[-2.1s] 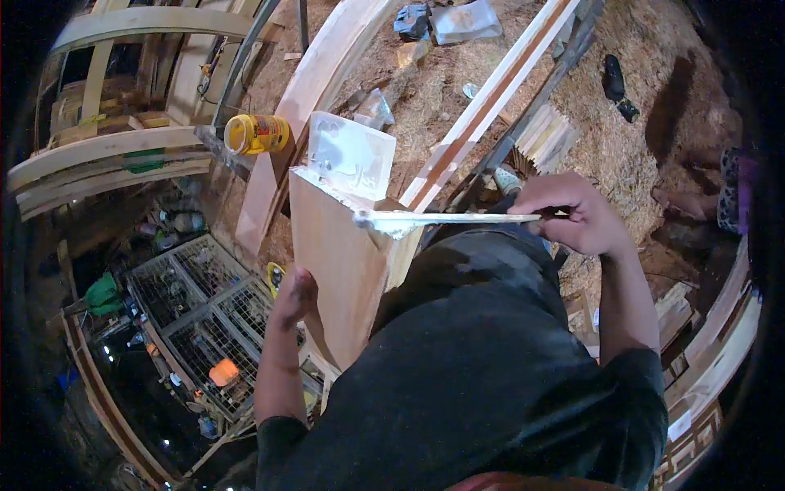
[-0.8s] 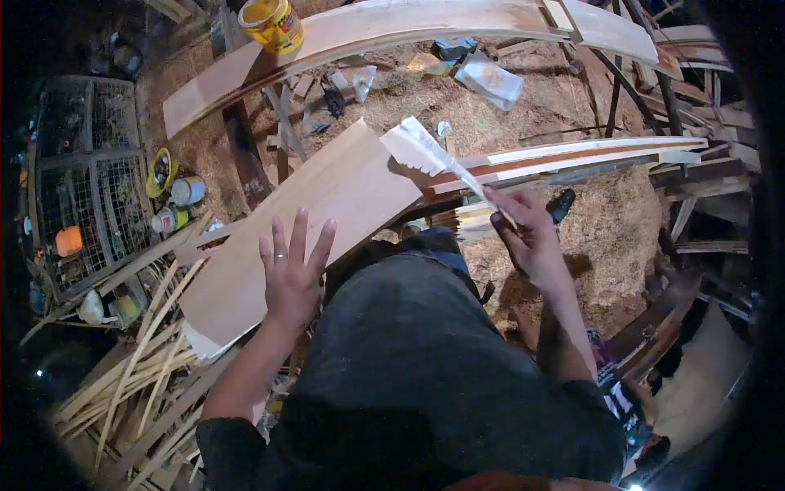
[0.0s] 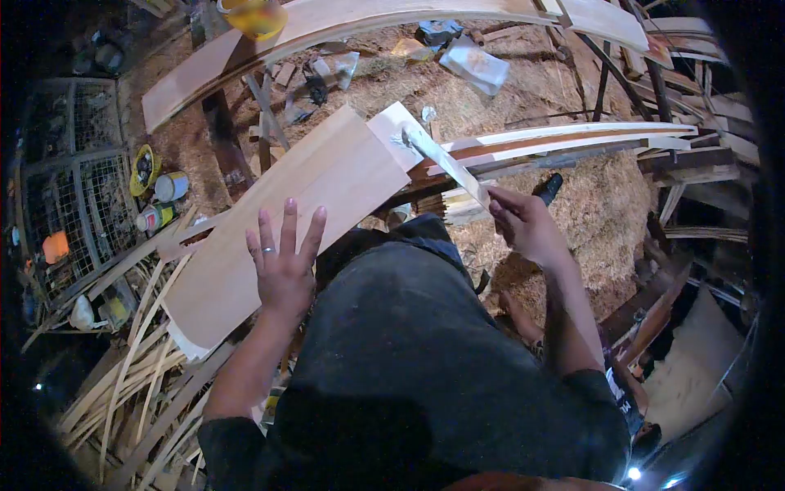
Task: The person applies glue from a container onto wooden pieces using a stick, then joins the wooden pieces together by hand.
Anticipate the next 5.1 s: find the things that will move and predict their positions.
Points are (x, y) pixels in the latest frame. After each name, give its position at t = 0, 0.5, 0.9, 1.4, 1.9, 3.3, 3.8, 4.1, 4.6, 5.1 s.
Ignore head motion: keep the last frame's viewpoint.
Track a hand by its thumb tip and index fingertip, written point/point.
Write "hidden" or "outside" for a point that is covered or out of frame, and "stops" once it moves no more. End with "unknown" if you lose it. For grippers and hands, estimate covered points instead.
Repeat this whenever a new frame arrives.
wide wooden board with tenons: (287, 217) (284, 219) (287, 217) (288, 216) (283, 215) (321, 162) stops
thin wooden glue stick: (472, 187) (478, 170) (468, 153) (461, 160) (328, 113) (407, 5) (522, 201) (593, 266) (479, 122) (497, 94)
yellow glue jar: (254, 16) (254, 16) (254, 16) (254, 16) (254, 16) (305, 10) (409, 28) (408, 52) (357, 23) (384, 5)
left hand: (293, 253)/(322, 211) (291, 253)/(323, 211) (291, 255)/(323, 212) (294, 255)/(322, 209) (340, 209)/(345, 178) (329, 34)/outside (384, 52)/outside (405, 61)/outside (374, 67)/outside (397, 50)/outside
right hand: (494, 208)/(484, 192) (509, 198)/(494, 175) (488, 177)/(473, 157) (479, 177)/(465, 156) (364, 153)/(355, 118) (450, 62)/(440, 26) (417, 157)/(418, 149) (535, 203)/(527, 185) (493, 163)/(501, 135) (508, 113)/(520, 111)

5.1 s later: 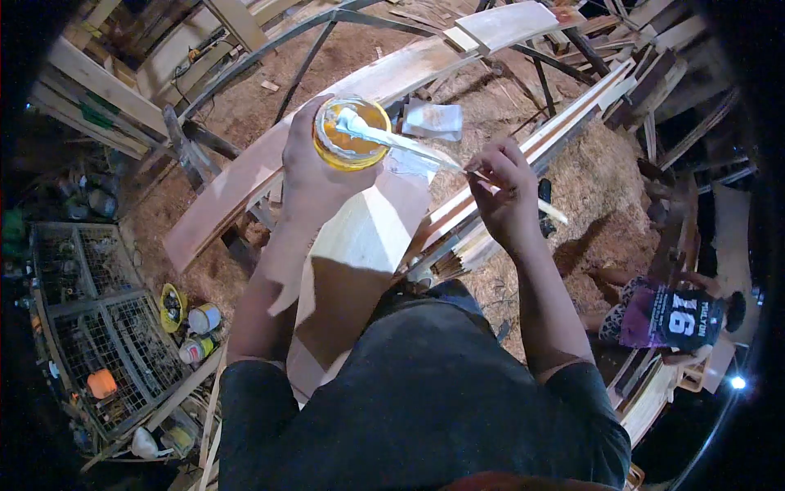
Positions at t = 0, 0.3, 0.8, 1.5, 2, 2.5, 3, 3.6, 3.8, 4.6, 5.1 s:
wide wooden board with tenons: (350, 268) (350, 268) (350, 268) (350, 268) (356, 256) (356, 255) (359, 255) (276, 226) (308, 221) (394, 236) (408, 237)
thin wooden glue stick: (454, 166) (440, 161) (462, 171) (480, 203) (457, 191) (459, 177) (462, 208) (572, 194) (561, 199) (502, 217) (491, 227)
yellow glue jar: (352, 133) (359, 120) (311, 110) (252, 135) (248, 140) stops
left hand: (375, 165)/(329, 101) (383, 150)/(343, 85) (331, 121)/(297, 90) (266, 131)/(233, 121) (327, 231)/(326, 223) (357, 274)/(325, 253) (357, 290)/(324, 266) (364, 146)/(326, 123) (278, 117)/(233, 101) (294, 244)/(302, 225) (302, 233)/(316, 232)
right hand: (467, 174)/(474, 171) (457, 181)/(450, 172) (483, 184)/(473, 187) (493, 213)/(487, 203) (472, 203)/(465, 189) (480, 195)/(474, 180) (477, 231)/(471, 212) (568, 217)/(562, 217) (553, 221)/(550, 223) (490, 258)/(510, 235) (481, 258)/(503, 238)

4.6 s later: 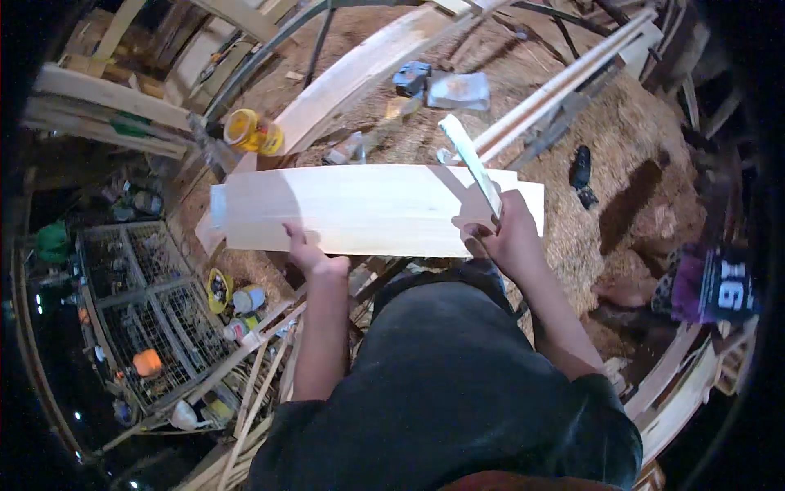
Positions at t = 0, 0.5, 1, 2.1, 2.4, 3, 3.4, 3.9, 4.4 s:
wide wooden board with tenons: (374, 211) (404, 213) (406, 216) (426, 211) (430, 212) (428, 210) (434, 210) (454, 223) (464, 229)
thin wooden glue stick: (485, 184) (477, 196) (484, 191) (534, 262) (540, 266) (546, 242) (542, 252) (531, 271) (516, 291)
left hand: (282, 224)/(296, 207) (294, 214)/(313, 211) (414, 200)/(404, 172) (465, 205)/(454, 165) stops
right hand: (472, 230)/(498, 204) (468, 230)/(495, 208) (463, 231)/(496, 208) (537, 287)/(541, 272) (536, 292)/(540, 276) (537, 267)/(542, 256) (534, 285)/(542, 269) (528, 292)/(538, 278) (517, 306)/(505, 299)

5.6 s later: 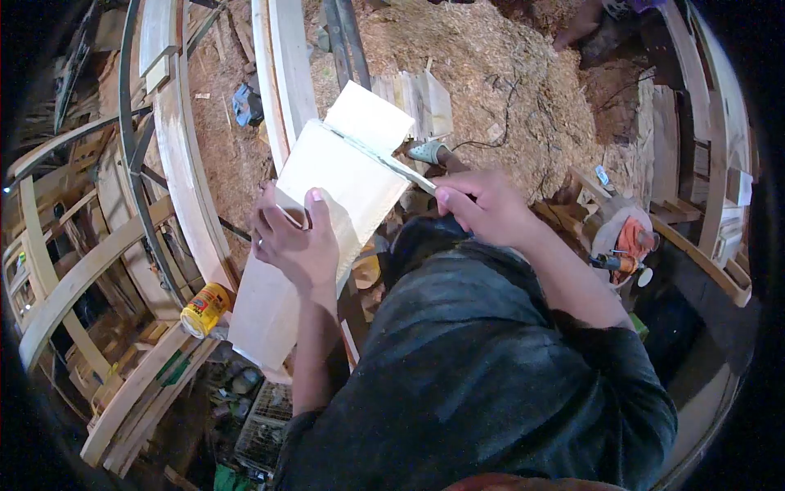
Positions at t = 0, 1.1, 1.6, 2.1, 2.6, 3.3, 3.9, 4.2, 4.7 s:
wide wooden board with tenons: (313, 233) (304, 236) (299, 224) (305, 210) (306, 210) (310, 250) (269, 241) (285, 198) (286, 177)
thin wooden glue stick: (423, 182) (430, 134) (390, 127) (417, 144) (433, 159) (282, 164) (139, 214) (215, 2) (403, 36)
left hand: (313, 198)/(270, 189) (378, 224)/(325, 175) (356, 219)/(281, 160) (357, 206)/(281, 154) (363, 207)/(290, 154) (330, 270)/(309, 245) (295, 329)/(249, 283) (281, 314)/(242, 262) (290, 272)/(244, 246)
right hand: (441, 192)/(440, 207) (446, 150)/(432, 150) (411, 155)/(388, 124) (451, 163)/(425, 135) (468, 183)/(442, 161) (318, 179)/(301, 160) (202, 212)/(163, 201) (353, 69)/(302, 11) (439, 68)/(429, 56)

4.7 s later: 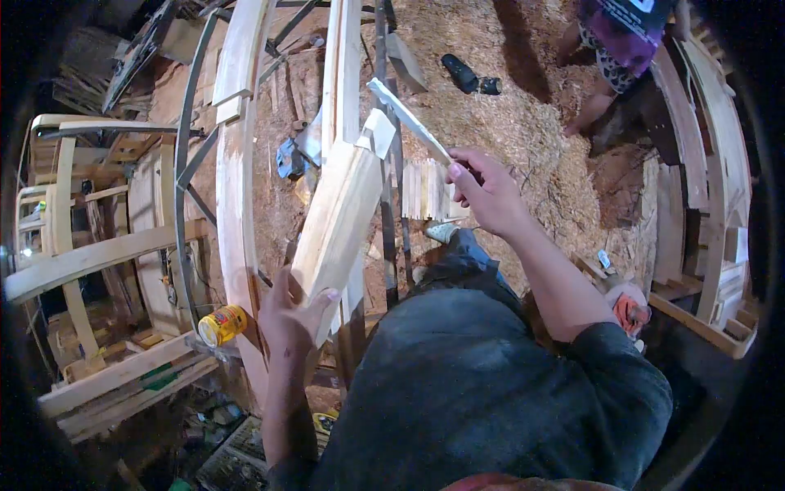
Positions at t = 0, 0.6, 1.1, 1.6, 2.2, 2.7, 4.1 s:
wide wooden board with tenons: (336, 227) (347, 253) (352, 251) (341, 261) (337, 250) (342, 252) (343, 247)
thin wooden glue stick: (432, 144) (456, 127) (462, 142) (427, 122) (406, 150) (480, 127) (396, 142)
left hand: (325, 297)/(293, 270) (308, 286)/(298, 271) (316, 268)/(300, 242) (347, 217)/(316, 206) stops
right hand: (451, 169)/(447, 158) (471, 157)/(469, 145) (475, 147)/(477, 160) (432, 117)/(444, 131) (411, 142)/(423, 141) (480, 121)/(489, 126) (398, 131)/(419, 163)

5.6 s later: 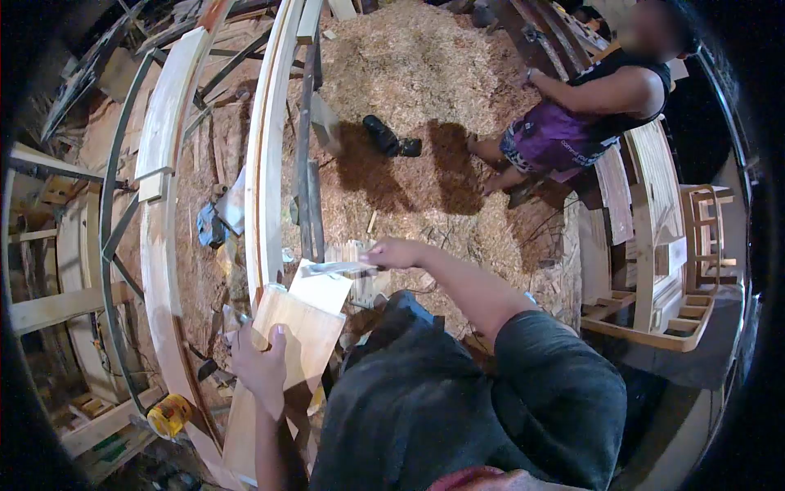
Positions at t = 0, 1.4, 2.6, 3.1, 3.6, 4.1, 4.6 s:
wide wooden board with tenons: (285, 362) (288, 362) (281, 357) (281, 350) (288, 384) (286, 377) (286, 377)
thin wooden glue stick: (356, 265) (380, 228) (348, 298) (262, 333) (270, 344) (243, 354) (311, 408)
yellow glue jar: (171, 415) (171, 415) (171, 415) (171, 415) (171, 415) (164, 419) (197, 394)
left hand: (273, 332)/(249, 320) (277, 330)/(244, 327) (270, 333)/(246, 326) (251, 375)/(234, 367) (227, 388)/(223, 382) (176, 410)/(153, 414) (209, 391)/(166, 378)
right hand: (360, 258)/(381, 269) (400, 225)/(380, 224) (381, 311)/(369, 298) (303, 353)/(292, 334) (301, 361)/(287, 347) (275, 367)/(258, 349) (242, 426)/(237, 419)

